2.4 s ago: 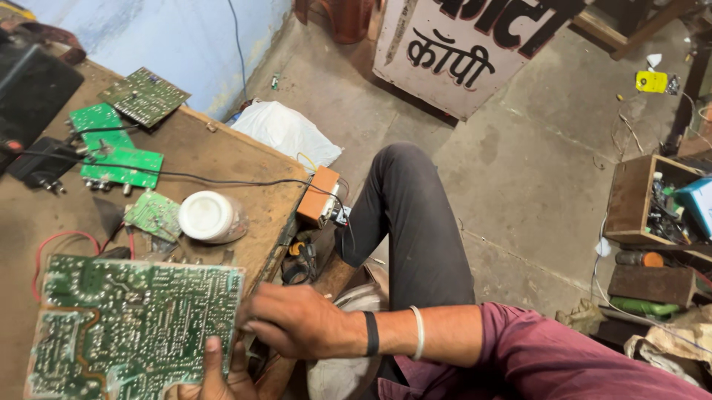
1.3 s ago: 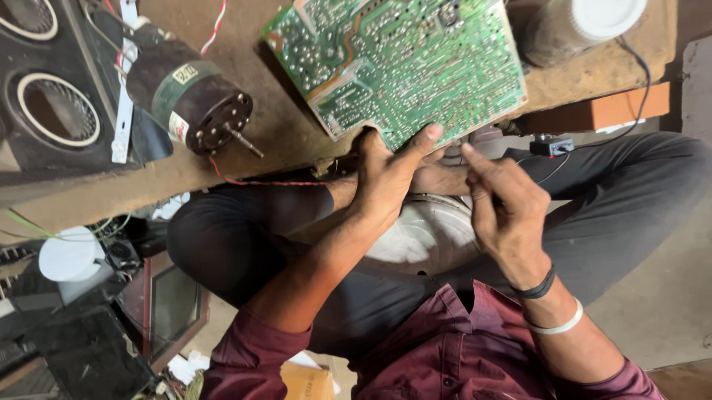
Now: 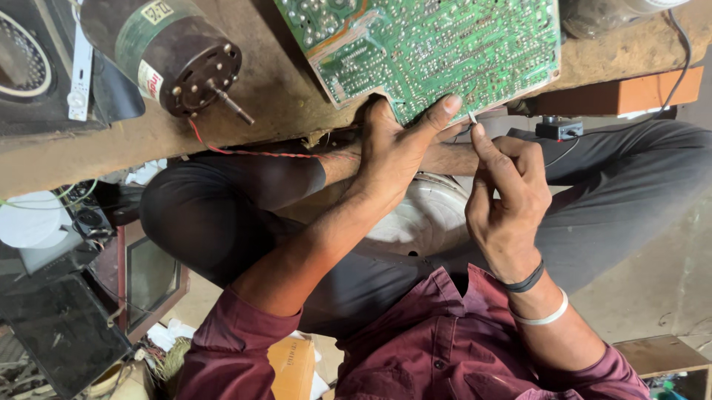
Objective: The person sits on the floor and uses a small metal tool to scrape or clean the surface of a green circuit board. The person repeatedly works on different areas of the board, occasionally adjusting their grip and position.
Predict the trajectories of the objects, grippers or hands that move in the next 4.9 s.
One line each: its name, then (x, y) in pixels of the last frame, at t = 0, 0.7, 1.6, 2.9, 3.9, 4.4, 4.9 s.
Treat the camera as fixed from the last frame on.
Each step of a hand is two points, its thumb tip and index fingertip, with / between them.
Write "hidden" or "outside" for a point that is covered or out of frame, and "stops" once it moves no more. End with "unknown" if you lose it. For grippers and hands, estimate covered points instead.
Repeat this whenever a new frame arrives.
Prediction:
large green circuit board: (423, 31) (428, 54) (427, 53) (423, 58) (429, 61) outside outside
small thin metal tool: (475, 123) (466, 120) (473, 140) (460, 119) (464, 120) (471, 137) (463, 148)
left hand: (453, 103)/(452, 85) (447, 106)/(448, 90) (456, 121)/(450, 98) (452, 117)/(446, 93) (453, 118)/(444, 91) (442, 113)/(437, 71) (434, 87)/(429, 56)
right hand: (489, 166)/(478, 128) (478, 166)/(469, 129) (477, 158)/(473, 123) (482, 166)/(466, 120) (483, 164)/(473, 120) (479, 162)/(480, 119) (471, 171)/(472, 156)

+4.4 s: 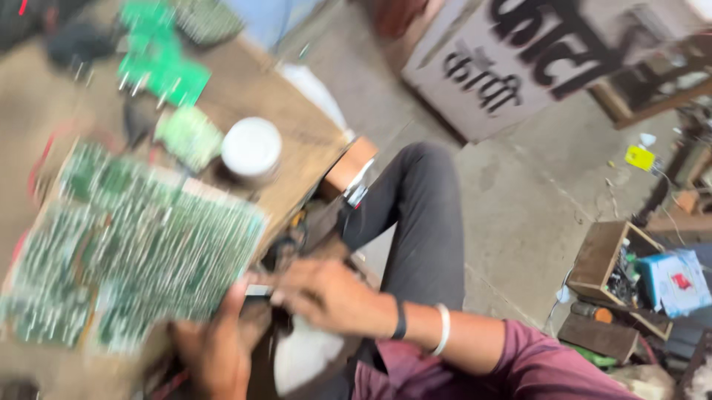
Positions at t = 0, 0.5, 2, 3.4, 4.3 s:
large green circuit board: (131, 253) (138, 261) (177, 242) (171, 229) (181, 238)
small thin metal tool: (263, 291) (265, 301) (263, 270) (271, 258) (265, 264)
left hand: (243, 286)/(221, 264) (226, 276)/(210, 260) (256, 276)/(236, 261) (262, 271)/(243, 259) (261, 272)/(240, 257)
right hand: (285, 298)/(257, 278) (283, 309)/(278, 298) (285, 273)/(265, 266) (298, 274)/(274, 258) (290, 272)/(269, 264)

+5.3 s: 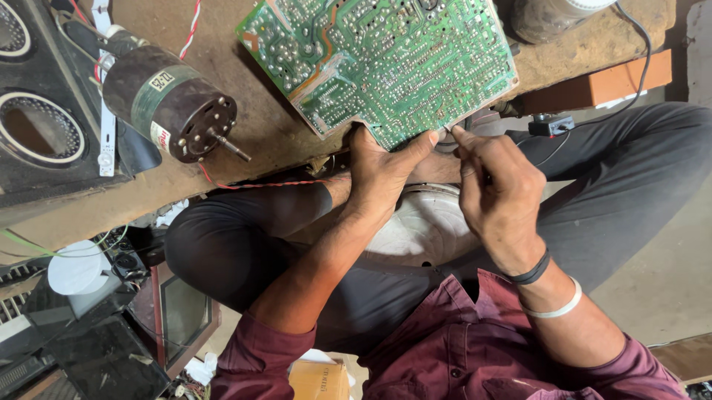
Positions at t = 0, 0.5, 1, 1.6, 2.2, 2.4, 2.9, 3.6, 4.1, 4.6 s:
large green circuit board: (380, 53) (381, 52) (380, 54) (381, 55) (388, 71) (388, 75) (397, 87) stops
small thin metal tool: (449, 131) (447, 132) (451, 130) (452, 133) (449, 138) (447, 141) (438, 136) stops
right hand: (468, 155)/(457, 132) (469, 154)/(458, 130) (469, 154)/(458, 133) (467, 165)/(460, 133) (463, 177)/(456, 141) (461, 177)/(453, 144) (457, 178)/(445, 140) (457, 170)/(449, 136) (452, 184)/(440, 141) (445, 190)/(441, 143)

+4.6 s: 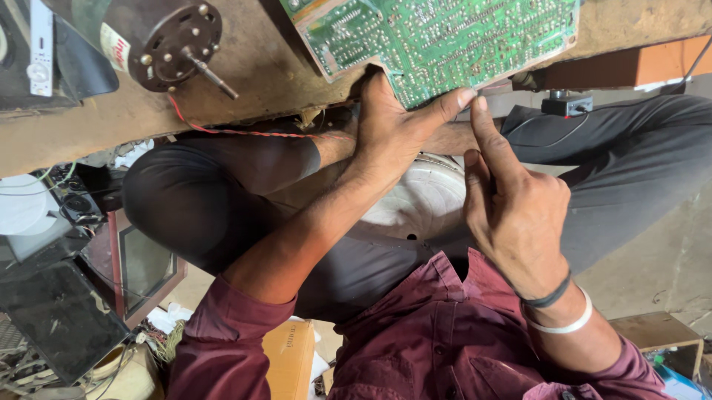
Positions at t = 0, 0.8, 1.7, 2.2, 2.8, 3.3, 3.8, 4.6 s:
large green circuit board: (436, 24) (433, 18) (427, 6) outside outside stops
left hand: (467, 96)/(460, 70) (467, 91)/(458, 63) (466, 93)/(458, 60) (466, 94)/(462, 63) (468, 92)/(463, 59) (467, 91)/(463, 60) (468, 89)/(461, 54) (467, 88)/(461, 54)
right hand: (472, 159)/(481, 101) (473, 151)/(484, 95) (475, 147)/(484, 93) stops

